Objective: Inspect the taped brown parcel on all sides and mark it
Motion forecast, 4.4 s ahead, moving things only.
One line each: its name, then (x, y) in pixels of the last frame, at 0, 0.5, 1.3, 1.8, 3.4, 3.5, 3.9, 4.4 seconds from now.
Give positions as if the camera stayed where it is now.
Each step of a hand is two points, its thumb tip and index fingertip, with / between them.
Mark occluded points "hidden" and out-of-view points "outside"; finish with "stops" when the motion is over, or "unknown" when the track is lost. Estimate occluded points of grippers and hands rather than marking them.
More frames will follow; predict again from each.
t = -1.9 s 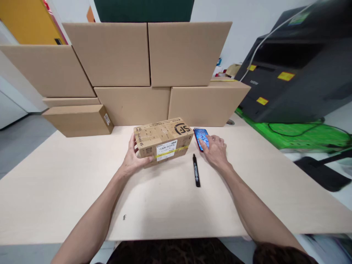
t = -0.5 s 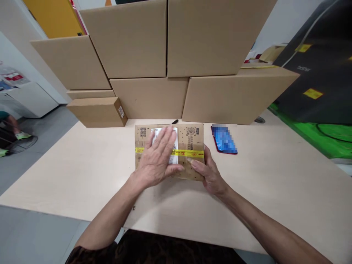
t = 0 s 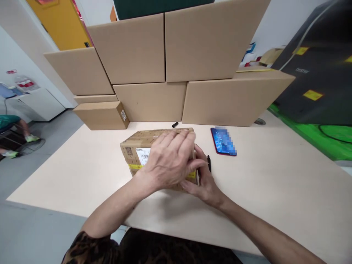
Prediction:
brown parcel with yellow tape: (159, 158) (160, 162) (165, 158) (181, 147) (173, 162) (178, 162) (173, 159) (167, 157)
left hand: (206, 164)/(194, 133) (153, 153)/(159, 131) (185, 157)/(182, 135) (159, 152)/(152, 126) (145, 141)/(153, 131) (152, 164)/(157, 134) (183, 195)/(183, 142) (210, 198)/(208, 158)
right hand: (178, 179)/(191, 145) (173, 191)/(188, 150) (182, 180)/(193, 145) (200, 151)/(200, 139) (184, 190)/(213, 144) (183, 185)/(212, 143) (185, 182)/(209, 141) (180, 190)/(196, 146)

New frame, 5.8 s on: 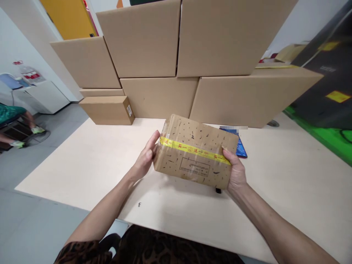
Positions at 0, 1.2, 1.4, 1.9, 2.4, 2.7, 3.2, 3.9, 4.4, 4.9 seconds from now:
brown parcel with yellow tape: (195, 152) (188, 155) (194, 150) (184, 151) (176, 153) (183, 160) (184, 152) (188, 142) (172, 147) (185, 140)
left hand: (151, 154)/(159, 132) (144, 154)/(152, 130) (164, 173)/(162, 137) (159, 151)/(156, 139) (147, 138)/(150, 139) (149, 142)/(154, 136) (151, 159)/(154, 140) (160, 152)/(153, 132) (147, 141)/(152, 133) (167, 157)/(164, 134)
right hand: (220, 147)/(210, 146) (213, 146)/(202, 150) (216, 144)/(206, 147) (224, 146)/(210, 134) (187, 193)/(214, 148) (193, 182)/(227, 146) (204, 175)/(216, 131) (214, 151)/(208, 141) (202, 162)/(198, 144) (199, 164)/(197, 144)

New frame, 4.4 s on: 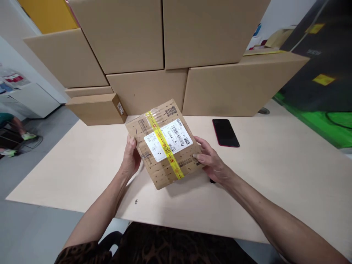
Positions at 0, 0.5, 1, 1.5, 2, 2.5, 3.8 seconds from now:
brown parcel with yellow tape: (164, 143) (178, 134) (183, 130) (184, 129) (184, 145) (184, 156) (177, 145)
left hand: (137, 139)/(143, 130) (160, 153)/(156, 131) (164, 158)/(158, 132) (160, 156)/(157, 131) (163, 159)/(163, 134) (162, 157)/(162, 132) (138, 124)/(153, 127)
right hand: (195, 155)/(191, 137) (192, 157)/(190, 138) (192, 153)/(192, 140) (193, 154)/(191, 138) (194, 155)/(193, 139) (198, 153)/(194, 134) (206, 149)/(198, 132)

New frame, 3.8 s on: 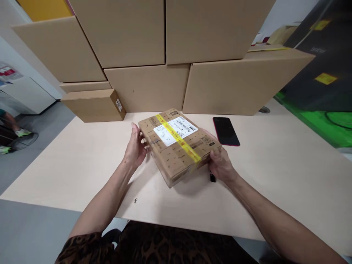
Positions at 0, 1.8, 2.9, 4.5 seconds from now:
brown parcel with yellow tape: (177, 144) (200, 128) (186, 131) (189, 133)
left hand: (137, 122)/(152, 124) (152, 136)/(169, 145) (140, 127)/(161, 131) (155, 132)/(153, 153)

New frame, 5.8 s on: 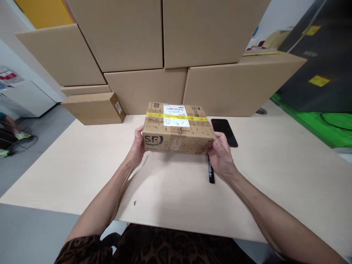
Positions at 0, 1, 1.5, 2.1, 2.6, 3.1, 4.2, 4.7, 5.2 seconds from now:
brown parcel with yellow tape: (178, 128) (179, 135) stops
black marker pen: (211, 169) (211, 169) (214, 167) (258, 135) (217, 114) (242, 115) (219, 173) (210, 178) (210, 178)
left hand: (138, 128)/(150, 125) (157, 139)/(154, 132) unknown
right hand: (213, 140)/(209, 137) (215, 156)/(207, 154) (220, 162)/(210, 163) (223, 126)/(225, 131) (198, 115)/(207, 121) (212, 115)/(220, 122) (225, 161)/(212, 164) (211, 133)/(227, 125) (221, 115)/(228, 124)

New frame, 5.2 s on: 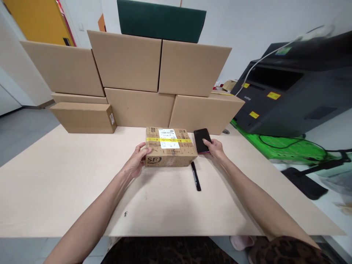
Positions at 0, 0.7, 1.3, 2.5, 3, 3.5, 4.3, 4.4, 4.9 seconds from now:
brown parcel with yellow tape: (170, 147) (167, 147) (168, 146) (170, 146) (170, 146) (169, 146) (165, 139) (166, 138) (175, 140)
smartphone with red case: (203, 141) (193, 144) (190, 143) (207, 145) stops
left hand: (155, 148)/(147, 144) (155, 148)/(148, 143) (155, 148)/(147, 144) (156, 148)/(147, 144) (155, 148)/(147, 144) (155, 148)/(147, 144) (148, 145)/(142, 141) (148, 145)/(143, 139) (153, 150)/(151, 136)
right hand: (201, 133)/(206, 140) (192, 146)/(196, 137) (192, 144)/(195, 138) (209, 141)/(209, 143) (199, 148)/(215, 141) (201, 148)/(208, 146) (190, 137)/(184, 143) (192, 134)/(181, 140) (191, 158)/(188, 139)

